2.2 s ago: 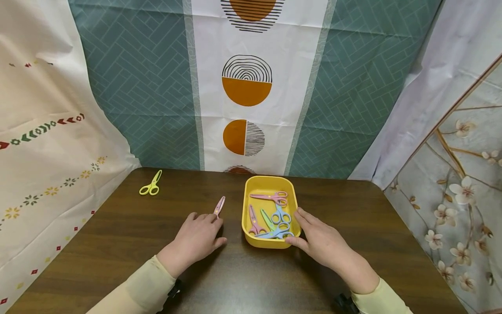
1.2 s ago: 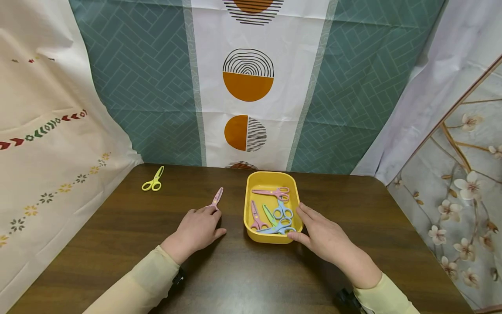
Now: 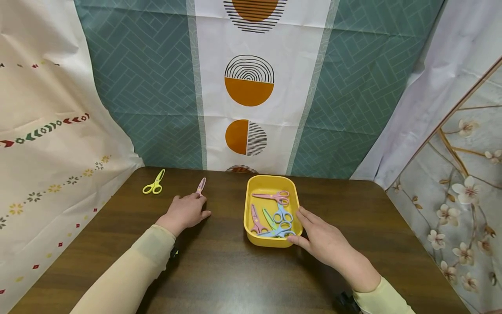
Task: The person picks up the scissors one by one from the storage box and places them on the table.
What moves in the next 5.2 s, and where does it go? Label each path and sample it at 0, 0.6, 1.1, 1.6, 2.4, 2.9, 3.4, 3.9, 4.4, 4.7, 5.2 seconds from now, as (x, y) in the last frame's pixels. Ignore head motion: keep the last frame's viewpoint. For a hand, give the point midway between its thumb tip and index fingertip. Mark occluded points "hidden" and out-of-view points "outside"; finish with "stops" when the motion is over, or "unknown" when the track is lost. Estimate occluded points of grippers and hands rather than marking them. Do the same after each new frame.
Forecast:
pink scissors: (198, 192) (194, 187) (190, 184) (185, 183) (180, 181) stops
left hand: (205, 209) (200, 203) (195, 199) (190, 196) (185, 193) (184, 195) (184, 195) (183, 195) (188, 186) (193, 185) (201, 184)

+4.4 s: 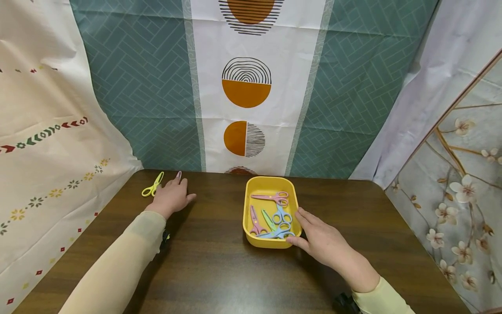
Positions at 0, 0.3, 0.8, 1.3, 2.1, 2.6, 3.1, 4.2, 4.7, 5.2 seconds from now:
pink scissors: (255, 224) (255, 224) (255, 224) (255, 224) (255, 224) (255, 224) (255, 224) hidden hidden (253, 207)
left hand: (187, 188) (192, 186) (200, 186) (210, 186) (221, 190) (233, 195) (252, 210) (267, 226) stops

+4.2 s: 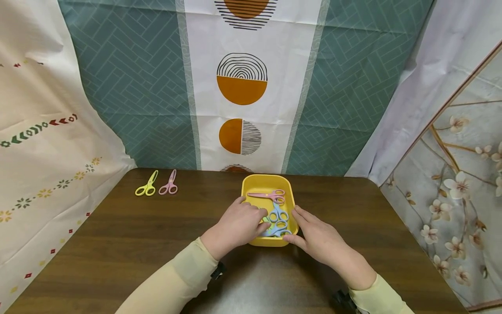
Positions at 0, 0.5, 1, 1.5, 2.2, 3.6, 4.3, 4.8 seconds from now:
pink scissors: hidden hidden (249, 205) (254, 207) (257, 206) (261, 202) stops
left hand: (264, 225) (265, 228) (263, 227) (268, 229) (263, 226) (261, 215) stops

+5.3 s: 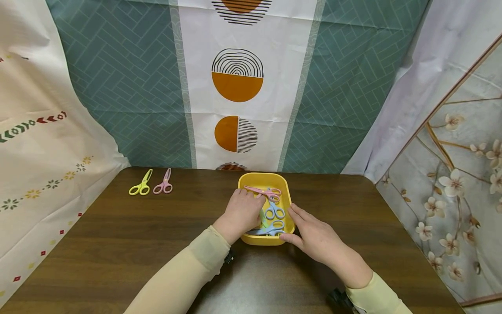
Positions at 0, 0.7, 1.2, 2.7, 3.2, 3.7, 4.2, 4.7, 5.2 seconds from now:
pink scissors: (258, 197) (258, 196) (254, 193) (217, 194) (210, 199) (208, 203) (207, 205) stops
left hand: (258, 209) (255, 211) (250, 205) (215, 206) (210, 207) (209, 210) (206, 219) (206, 222) (209, 223)

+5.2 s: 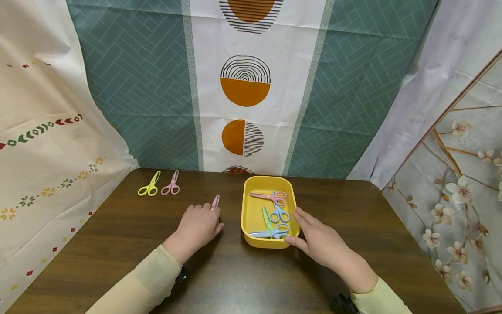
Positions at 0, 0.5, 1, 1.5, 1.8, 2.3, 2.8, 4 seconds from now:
pink scissors: (213, 208) (213, 212) (212, 212) (212, 212) (212, 212) (214, 212) (216, 213) (204, 194)
left hand: (215, 224) (215, 234) (215, 237) (212, 237) (210, 237) (212, 236) (214, 236) (208, 211)

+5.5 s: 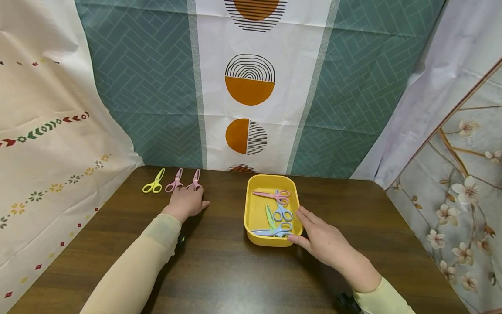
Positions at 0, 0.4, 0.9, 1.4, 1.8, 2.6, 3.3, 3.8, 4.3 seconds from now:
left hand: (202, 197) (199, 197) (200, 197) (199, 197) (202, 194) (215, 190) (229, 193) (245, 199) (260, 208)

